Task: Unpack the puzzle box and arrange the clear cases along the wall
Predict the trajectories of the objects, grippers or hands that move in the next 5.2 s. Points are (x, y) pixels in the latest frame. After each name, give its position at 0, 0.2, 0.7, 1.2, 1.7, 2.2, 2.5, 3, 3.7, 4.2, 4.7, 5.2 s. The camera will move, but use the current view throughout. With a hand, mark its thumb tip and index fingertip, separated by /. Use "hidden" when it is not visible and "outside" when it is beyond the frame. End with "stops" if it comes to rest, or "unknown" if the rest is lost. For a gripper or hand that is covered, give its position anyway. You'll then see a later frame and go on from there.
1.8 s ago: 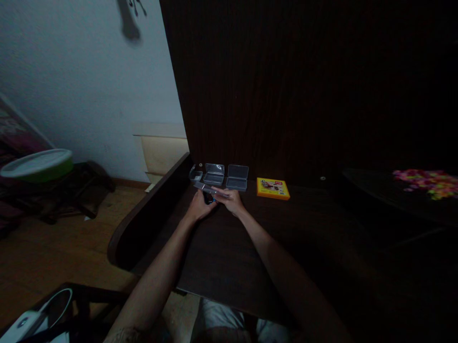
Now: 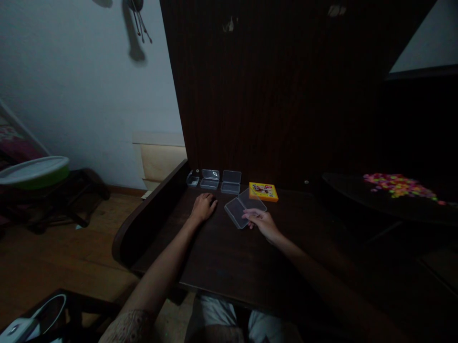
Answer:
clear hinged plastic case: (243, 207) (248, 210) (245, 211) (228, 216) (183, 193) (183, 190) (183, 189) (184, 189) (184, 193) stops
yellow puzzle box: (263, 191) (263, 191) (263, 191) (263, 191) (263, 191) (263, 191) (263, 191) (263, 191) (263, 191) (263, 191) (263, 194) (264, 209)
left hand: (216, 201)/(215, 200) (218, 204)/(213, 198) (216, 203)/(217, 197) (223, 240)/(232, 233) (193, 203)/(197, 201) (191, 199)/(194, 199) (190, 196)/(193, 196) (192, 196)/(190, 191) (216, 205)/(214, 199) (215, 204)/(217, 201) (222, 206)/(226, 197) (254, 218)/(257, 201)
right hand: (246, 215)/(244, 213) (251, 217)/(249, 216) (249, 216)/(249, 219) (230, 217)/(230, 219) (214, 222)/(212, 211) (211, 223)/(209, 213) (210, 223)/(207, 213) (211, 224)/(207, 214) (263, 208)/(258, 196) (265, 205)/(261, 194) (269, 213)/(265, 203) (268, 225)/(266, 205)

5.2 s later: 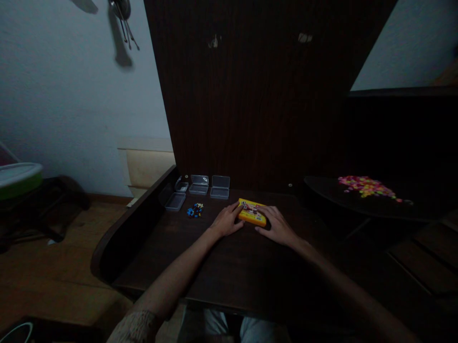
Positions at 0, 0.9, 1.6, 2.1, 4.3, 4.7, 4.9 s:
yellow puzzle box: (252, 212) (258, 210) (258, 209) (251, 204) (206, 200) (203, 203) (210, 191)
bunch of green puzzle pieces: hidden (250, 219) (249, 217) (238, 207) (200, 208) stops
left hand: (243, 222)/(245, 206) (239, 221)/(238, 213) (236, 221)/(235, 204) (221, 208)/(222, 198) (204, 211)/(199, 199) (204, 211)/(200, 200) (208, 215)/(200, 199)
right hand: (257, 228)/(255, 209) (265, 210)/(263, 206) (260, 213)/(261, 210) (251, 208)/(250, 208) (206, 208)/(204, 204) (207, 210)/(203, 201) (216, 197)/(214, 196)

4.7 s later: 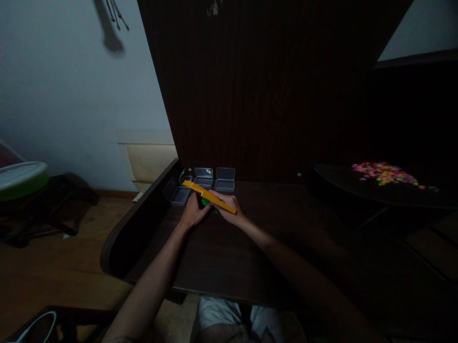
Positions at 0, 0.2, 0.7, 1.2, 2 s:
yellow puzzle box: (209, 196) (215, 184) (264, 188) (258, 189) (254, 184)
bunch of green puzzle pieces: (205, 202) (206, 204) (218, 204) hidden hidden
left hand: (210, 204)/(205, 193) (214, 209)/(204, 192) (224, 207)/(218, 198) (213, 202)/(215, 202) (219, 203)/(218, 202)
right hand: (213, 203)/(208, 195) (222, 190)/(219, 189) (270, 187)/(274, 198) (265, 186)/(263, 191) (259, 180)/(264, 186)

